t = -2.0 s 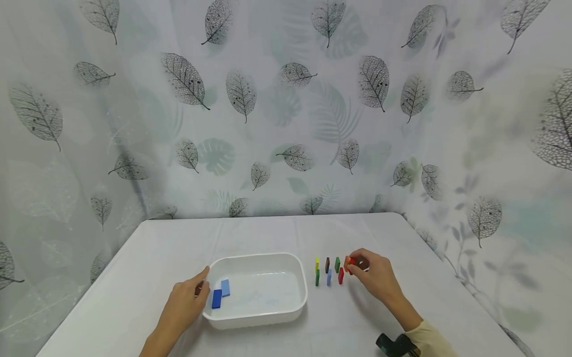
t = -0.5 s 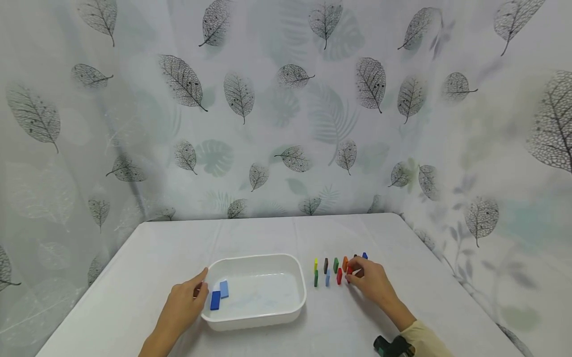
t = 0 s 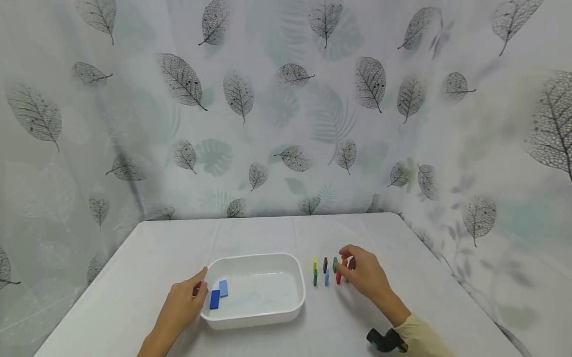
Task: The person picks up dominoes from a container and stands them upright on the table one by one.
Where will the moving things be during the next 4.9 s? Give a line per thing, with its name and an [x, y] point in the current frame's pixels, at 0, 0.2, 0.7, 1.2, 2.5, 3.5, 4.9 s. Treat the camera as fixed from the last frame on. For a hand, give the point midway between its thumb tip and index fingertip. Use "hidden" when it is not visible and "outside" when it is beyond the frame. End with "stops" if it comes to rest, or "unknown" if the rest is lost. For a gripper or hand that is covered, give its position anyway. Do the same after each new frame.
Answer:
light blue domino: [223, 288] [223, 288] [223, 288] [223, 288] [231, 294] [233, 293] [236, 283]
right hand: [339, 262] [318, 261] [268, 268] [237, 284] [235, 295] [237, 297] [236, 287]

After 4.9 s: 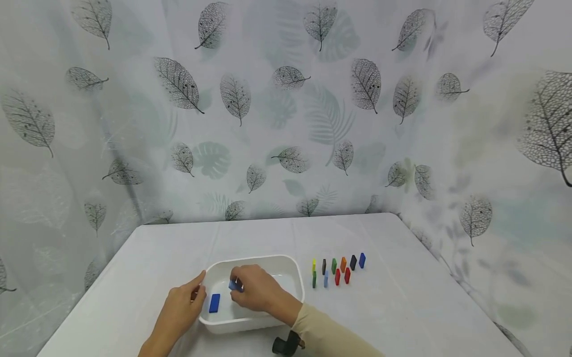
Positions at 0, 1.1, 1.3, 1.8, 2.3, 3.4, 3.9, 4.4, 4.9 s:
light blue domino: [234, 286] [249, 271] [253, 269] [264, 267] [278, 261] [309, 257] [326, 256] [341, 255] [350, 257]
right hand: [234, 290] [248, 276] [252, 273] [263, 271] [278, 265] [310, 262] [326, 262] [341, 259] [350, 260]

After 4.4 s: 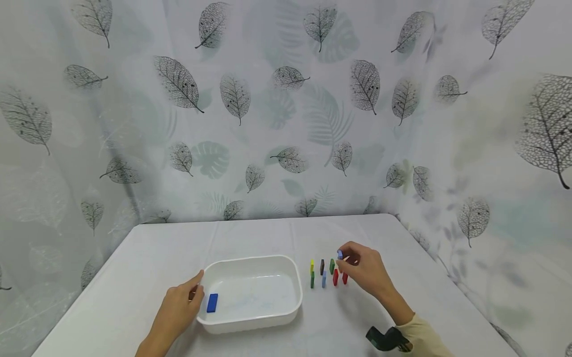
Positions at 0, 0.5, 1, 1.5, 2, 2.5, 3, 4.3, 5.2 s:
light blue domino: [340, 255] [349, 257] [354, 261] [357, 265] [355, 270] [356, 271] stops
right hand: [340, 259] [349, 260] [355, 264] [357, 269] [357, 273] [358, 274] [352, 257] [239, 284] [210, 310]

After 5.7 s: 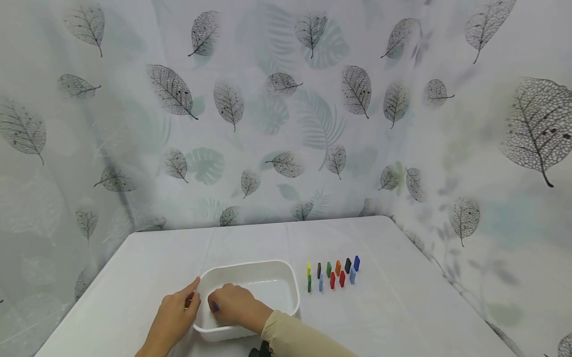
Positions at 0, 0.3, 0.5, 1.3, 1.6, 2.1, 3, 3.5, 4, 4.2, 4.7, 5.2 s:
dark blue domino: [214, 307] [217, 308] [217, 305] [223, 292] [229, 286] [238, 279] [269, 264] [288, 259] [305, 255] [311, 254] [335, 251] [352, 253]
right hand: [218, 315] [218, 312] [219, 313] [224, 295] [229, 291] [237, 282] [269, 267] [288, 262] [305, 259] [312, 257] [334, 254] [353, 255]

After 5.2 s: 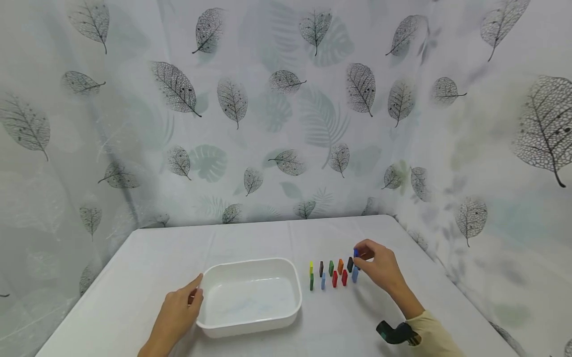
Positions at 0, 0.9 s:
dark blue domino: [356, 253] [364, 265]
right hand: [357, 255] [366, 267]

